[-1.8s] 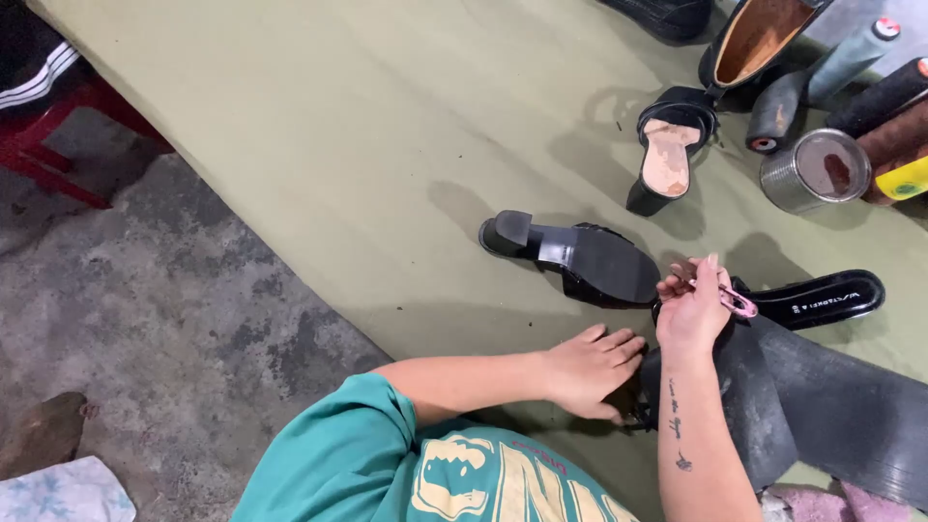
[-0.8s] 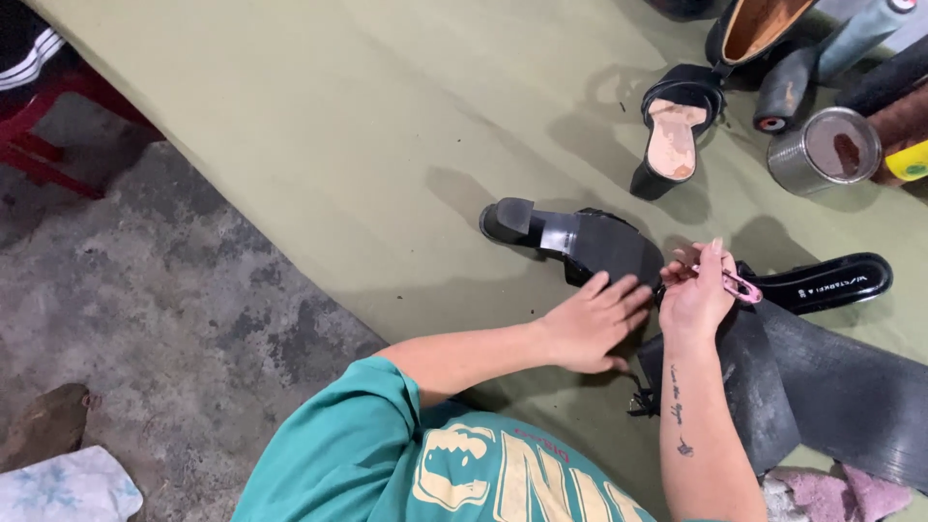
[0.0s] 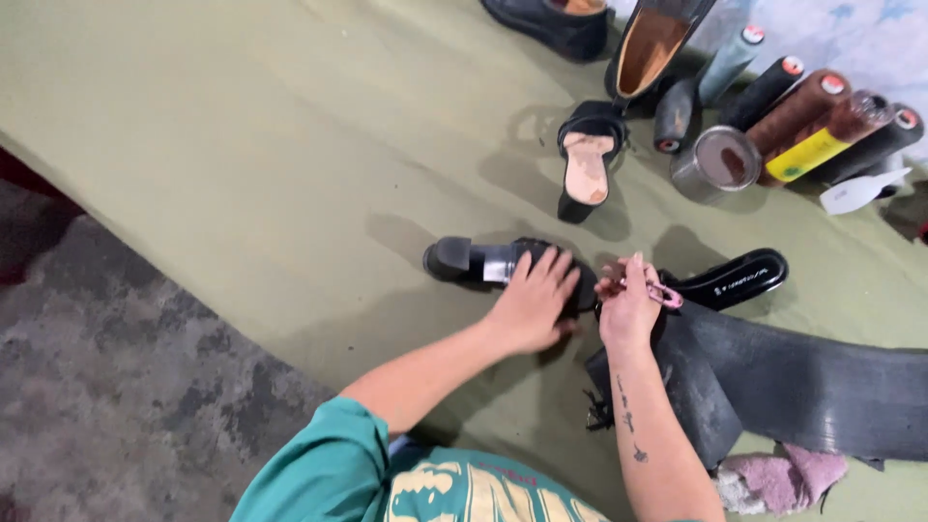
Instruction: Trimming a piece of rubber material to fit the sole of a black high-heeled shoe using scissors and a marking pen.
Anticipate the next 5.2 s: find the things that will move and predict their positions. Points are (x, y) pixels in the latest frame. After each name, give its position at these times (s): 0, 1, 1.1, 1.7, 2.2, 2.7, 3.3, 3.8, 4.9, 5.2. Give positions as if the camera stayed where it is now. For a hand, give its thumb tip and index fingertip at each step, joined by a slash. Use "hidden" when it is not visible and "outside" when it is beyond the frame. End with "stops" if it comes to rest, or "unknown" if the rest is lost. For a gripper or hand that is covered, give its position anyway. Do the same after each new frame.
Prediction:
pink thread snips: (655, 291) (653, 290) (653, 288) (652, 290) (648, 290) (635, 288) (640, 289) stops
left hand: (575, 328)/(576, 272) (579, 378)/(592, 333) (591, 378)/(596, 338) (590, 332)/(588, 287) (587, 338)/(590, 298) (573, 335)/(576, 280) (572, 349)/(579, 296) (581, 394)/(585, 369) (563, 403)/(584, 347) (553, 341)/(566, 290)
right hand: (639, 257)/(624, 263) (637, 255)/(621, 263) (637, 255)/(621, 262) (635, 254)/(621, 261) (625, 255)/(617, 262) stops

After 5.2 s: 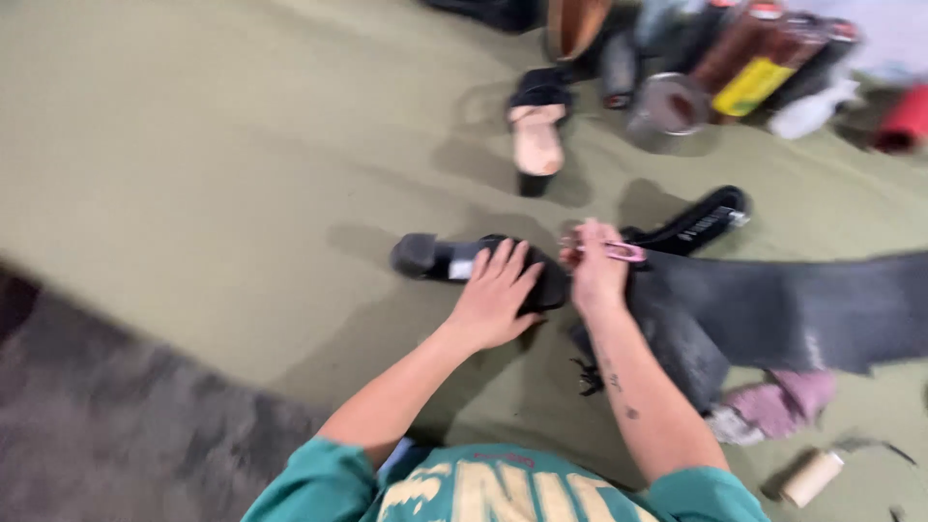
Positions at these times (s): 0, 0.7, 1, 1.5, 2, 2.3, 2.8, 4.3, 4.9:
pink thread snips: (615, 251) (587, 247) (578, 251) (578, 232) (571, 235) (570, 248) (569, 235) stops
left hand: (535, 319)/(538, 267) (525, 309)/(510, 243) (517, 304)/(485, 227) (527, 304)/(481, 231) (519, 307)/(484, 231) (519, 308)/(484, 232) (519, 309)/(485, 231) (527, 303)/(480, 231) (522, 308)/(485, 232)
right hand: (590, 223)/(583, 231) (557, 221)/(552, 235) (546, 236)/(545, 245) (548, 219)/(546, 236) (546, 223)/(539, 237) (540, 242)/(538, 257) (543, 220)/(538, 236) (540, 216)/(543, 238) (545, 222)/(540, 239)

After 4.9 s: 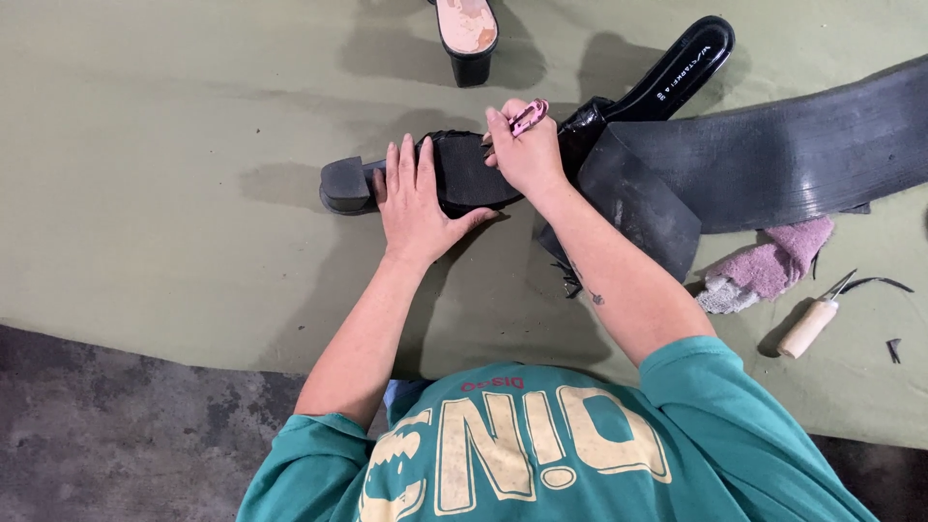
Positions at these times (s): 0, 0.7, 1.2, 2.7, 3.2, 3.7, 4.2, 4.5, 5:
pink thread snips: (522, 120) (525, 141) (513, 142) (529, 143) (532, 144) (533, 144) (536, 142) (559, 140) (554, 139)
left hand: (490, 220)/(428, 140) (491, 221)/(429, 139) (489, 221)/(429, 142) (467, 222)/(455, 182) (467, 223)/(455, 179) (472, 219)/(456, 172) (475, 216)/(456, 166) (512, 217)/(480, 138) (530, 233)/(523, 214)
right hand: (496, 112)/(494, 135) (491, 132)/(493, 157) (475, 128)/(479, 155) (491, 133)/(493, 150) (493, 136)/(493, 151) (491, 135)/(494, 150) (493, 132)/(495, 147) (523, 117)/(515, 135) (521, 119)/(513, 137)

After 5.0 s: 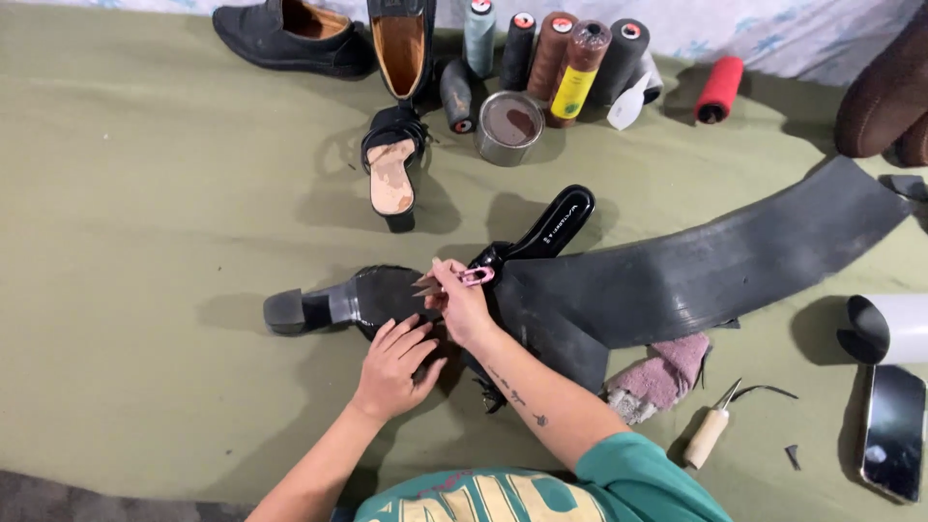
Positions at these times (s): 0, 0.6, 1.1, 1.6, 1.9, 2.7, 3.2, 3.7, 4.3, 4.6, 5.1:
pink thread snips: (467, 278) (475, 275) (476, 277) (465, 270) (443, 263) (439, 278) (434, 278) (429, 281) (419, 285) (433, 270) (431, 277)
left hand: (444, 360)/(437, 344) (438, 358)/(436, 344) (459, 465)/(476, 394) (410, 340)/(372, 281) (414, 338)/(364, 281) (414, 346)/(368, 282) (414, 341)/(367, 280) (412, 344)/(363, 279) (404, 343)/(367, 278) (406, 339)/(366, 281) (411, 339)/(357, 270)
right hand: (438, 263)/(434, 277) (449, 257)/(443, 271) (451, 258)/(443, 272) (427, 260)/(429, 274) (412, 259)/(415, 277) (410, 279)/(416, 294) (402, 273)/(408, 290) (399, 279)/(405, 293) (391, 287)/(400, 302) (404, 264)/(410, 286) (403, 275)/(406, 287)

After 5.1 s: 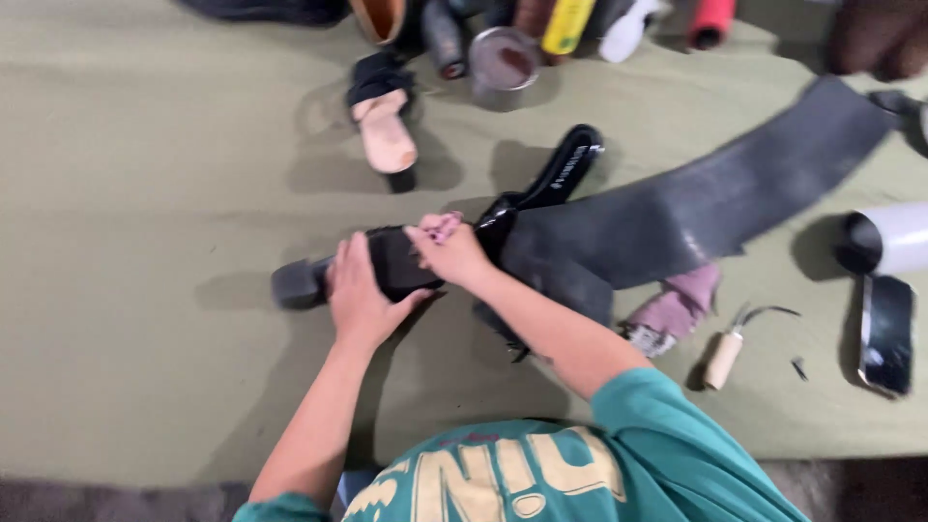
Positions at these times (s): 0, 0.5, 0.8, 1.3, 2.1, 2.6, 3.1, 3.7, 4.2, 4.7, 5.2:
pink thread snips: (441, 231) (433, 228) (433, 212) (440, 212) (452, 238) (459, 241) (458, 243) (467, 228) (466, 225) (464, 245) (493, 261)
left hand: (427, 296)/(363, 231) (430, 299)/(357, 236) (432, 300)/(359, 235) (430, 300)/(358, 235) (430, 300)/(365, 238) (430, 300)/(383, 242) (429, 298)/(384, 243) (430, 299)/(386, 245) (431, 290)/(421, 270) (434, 302)/(395, 251) (439, 308)/(401, 250)
right hand: (411, 231)/(416, 244) (401, 230)/(407, 244) (398, 207)/(403, 226) (405, 208)/(410, 224) (415, 238)/(424, 254) (424, 242)/(431, 257) (425, 250)/(432, 263) (435, 231)/(436, 246) (434, 230)/(440, 246) (436, 254)/(442, 266) (450, 264)/(456, 277)

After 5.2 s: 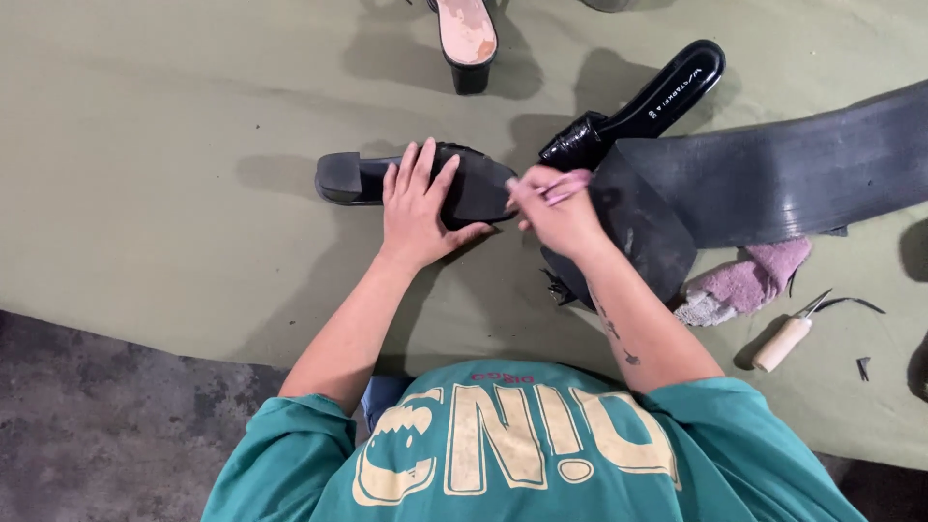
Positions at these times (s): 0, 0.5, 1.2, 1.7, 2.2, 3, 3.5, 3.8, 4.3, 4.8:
pink thread snips: (560, 188) (602, 161) (596, 166) (592, 167) (589, 169) (585, 169) (584, 165) (586, 169) (582, 167) (591, 167)
left hand: (488, 231)/(457, 159) (507, 246)/(495, 190) (523, 281)/(526, 212) (512, 270)/(505, 197) (492, 238)/(475, 171) (509, 241)/(508, 195) (535, 307)/(528, 261) (491, 223)/(474, 167) (514, 231)/(494, 176) (504, 258)/(502, 208)
right hand: (510, 184)/(513, 200) (572, 137)/(554, 153) (565, 144)/(548, 159) (559, 144)/(546, 160) (559, 145)/(544, 163) (551, 147)/(538, 162) (551, 143)/(536, 161) (552, 147)/(537, 164) (547, 147)/(536, 165) (549, 154)/(537, 182)

